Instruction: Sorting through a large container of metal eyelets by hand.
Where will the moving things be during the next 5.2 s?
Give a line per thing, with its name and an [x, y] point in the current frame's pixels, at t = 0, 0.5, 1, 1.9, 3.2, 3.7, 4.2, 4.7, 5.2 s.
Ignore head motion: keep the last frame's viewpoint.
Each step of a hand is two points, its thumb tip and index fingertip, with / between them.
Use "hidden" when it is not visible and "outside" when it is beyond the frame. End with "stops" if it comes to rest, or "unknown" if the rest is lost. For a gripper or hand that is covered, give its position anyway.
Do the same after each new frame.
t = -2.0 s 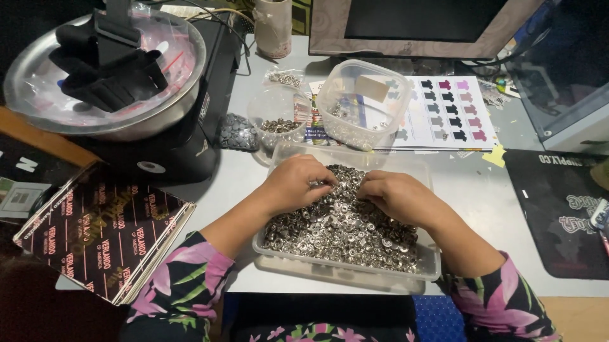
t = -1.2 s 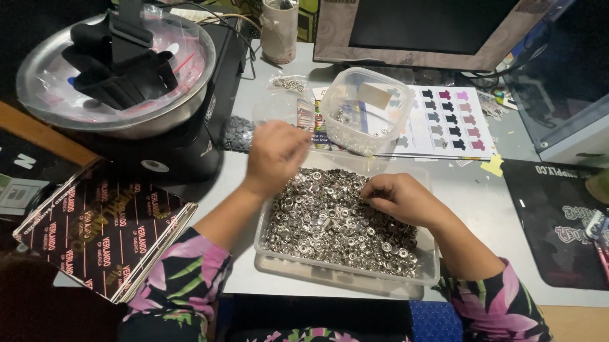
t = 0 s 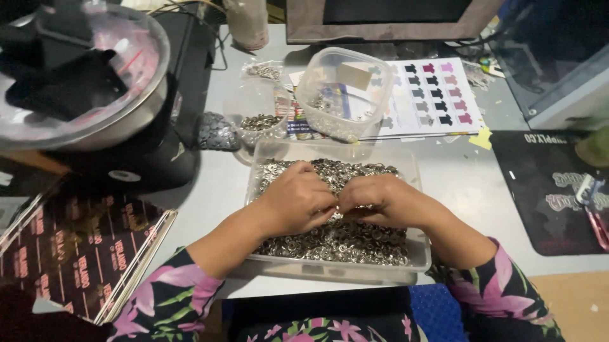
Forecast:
small silver metal eyelet: [338, 207] [237, 127] hidden hidden hidden hidden hidden hidden hidden
left hand: [340, 212]/[333, 211] [248, 120]/[249, 120] [243, 124]/[245, 130] [311, 170]/[309, 169] [318, 160]/[328, 159] [253, 105]/[256, 104] [249, 114]/[255, 111] [273, 115]/[275, 112] [339, 218]/[330, 206]
right hand: [347, 216]/[340, 216] [378, 177]/[363, 177] [372, 185]/[366, 182] [362, 187]/[358, 185] [364, 183]/[352, 187] [360, 186]/[348, 182] [366, 185]/[353, 187] [375, 196]/[368, 196] [348, 207]/[345, 208]

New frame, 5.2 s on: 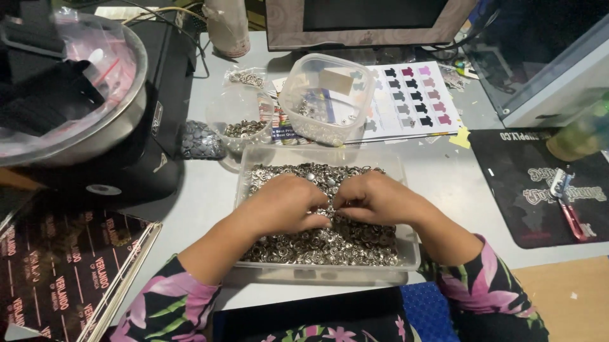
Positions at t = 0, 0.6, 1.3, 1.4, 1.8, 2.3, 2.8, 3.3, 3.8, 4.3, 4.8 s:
left hand: [330, 221]/[322, 210] [268, 134]/[266, 136] [293, 159]/[297, 161] [307, 187]/[311, 185] [303, 211]/[313, 205] [303, 216]/[312, 211] [308, 182]/[316, 178] [243, 122]/[240, 114] [246, 125]/[244, 123] [307, 178]/[308, 175] [312, 178]/[315, 171]
right hand: [339, 210]/[337, 211] [340, 218]/[336, 204] [348, 202]/[342, 202] [347, 200]/[339, 200] [348, 199]/[341, 200] [345, 202]/[340, 201] [350, 221]/[337, 216] [340, 207]/[329, 199] [346, 198]/[331, 189] [346, 203]/[331, 193] [336, 211]/[310, 192]

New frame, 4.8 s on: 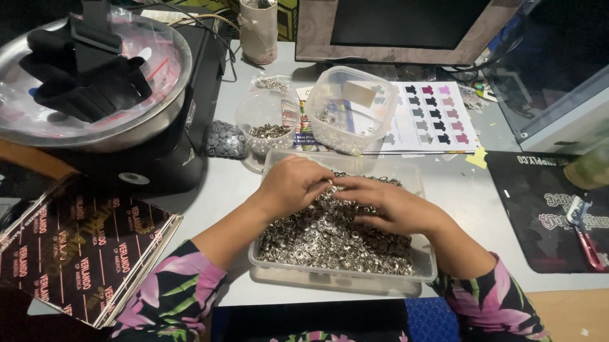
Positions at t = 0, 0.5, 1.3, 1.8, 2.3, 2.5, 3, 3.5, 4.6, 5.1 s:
small silver metal eyelet: hidden hidden hidden hidden [340, 183] [334, 170] [271, 128] [269, 128] hidden hidden
left hand: [332, 184]/[335, 178] [328, 186]/[329, 179] [278, 123]/[278, 121] [273, 126]/[272, 125] [341, 188]/[337, 182] [333, 175]/[325, 171] [281, 128]/[277, 127] [281, 124]/[280, 125] [330, 175]/[327, 171] [327, 173]/[325, 171]
right hand: [354, 217]/[330, 197] [342, 202]/[340, 197] [364, 187]/[358, 187] [360, 182]/[353, 182] [349, 187]/[347, 187] [347, 177]/[338, 171] [341, 190]/[335, 191] [339, 196]/[336, 199] [360, 176]/[356, 177] [384, 194]/[381, 195]

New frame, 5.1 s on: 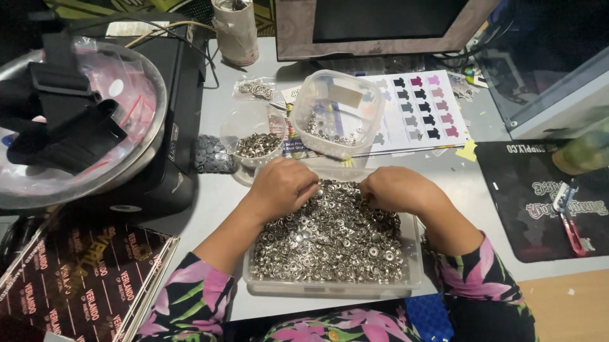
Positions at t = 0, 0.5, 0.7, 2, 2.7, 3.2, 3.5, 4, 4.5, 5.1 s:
left hand: [318, 186]/[317, 184] [248, 135]/[242, 134] [251, 138]/[246, 134] [329, 199]/[327, 197] [250, 149]/[251, 149] [254, 147]/[252, 146] [329, 198]/[320, 192] [336, 200]/[326, 198] [280, 151]/[277, 152] [257, 143]/[255, 143]
right hand: [375, 202]/[372, 201] [371, 205]/[367, 203] [372, 201]/[367, 203] [343, 203]/[342, 202] [389, 190]/[391, 193] [381, 194]/[381, 194] [337, 207]/[342, 204] [333, 204]/[336, 201] [357, 217]/[349, 213] [355, 209]/[349, 206]

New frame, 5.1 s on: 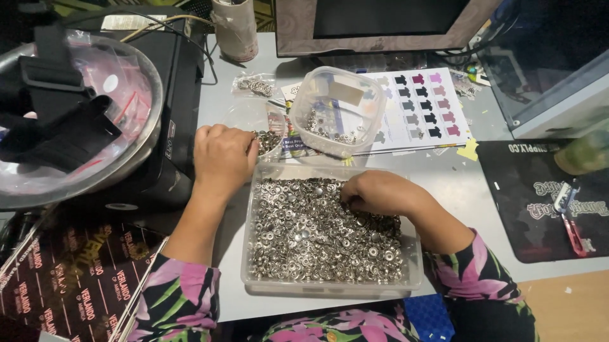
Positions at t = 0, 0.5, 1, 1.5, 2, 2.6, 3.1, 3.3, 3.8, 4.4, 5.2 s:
left hand: [255, 141]/[253, 140] [295, 205]/[305, 198] [287, 206]/[299, 204] [298, 225]/[303, 222] [307, 209]/[316, 206] [294, 212]/[310, 207] [298, 209]/[304, 210] [302, 214]/[307, 214] [287, 231]/[289, 227] [293, 246]/[296, 246] [291, 214]/[297, 213]
right hand: [354, 208]/[347, 205] [368, 214]/[359, 220] [363, 202]/[347, 196] [369, 207]/[362, 215] [349, 214]/[335, 217] [355, 212]/[343, 210] [353, 221]/[341, 223] [355, 222]/[349, 222] [354, 228]/[342, 224] [365, 204]/[357, 207] [364, 209]/[355, 209]

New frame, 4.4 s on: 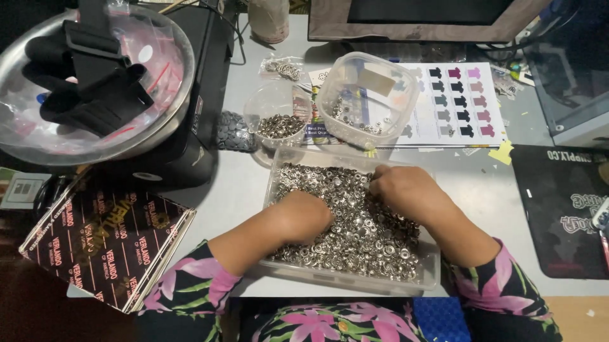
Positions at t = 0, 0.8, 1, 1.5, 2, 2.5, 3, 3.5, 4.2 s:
left hand: [308, 230]/[312, 231] [309, 198]/[315, 197] [309, 196]/[315, 194] [311, 209]/[320, 204] [313, 196]/[314, 194] [311, 241]/[319, 235] [327, 220]/[329, 220] [338, 201]/[340, 209] [350, 199]/[345, 196]
right hand: [386, 196]/[377, 198] [384, 200]/[374, 200] [382, 194]/[375, 195] [374, 197]/[371, 198] [375, 243]/[360, 247] [384, 197]/[377, 198] [389, 195]/[381, 196] [384, 218]/[383, 214] [368, 206]/[369, 203]

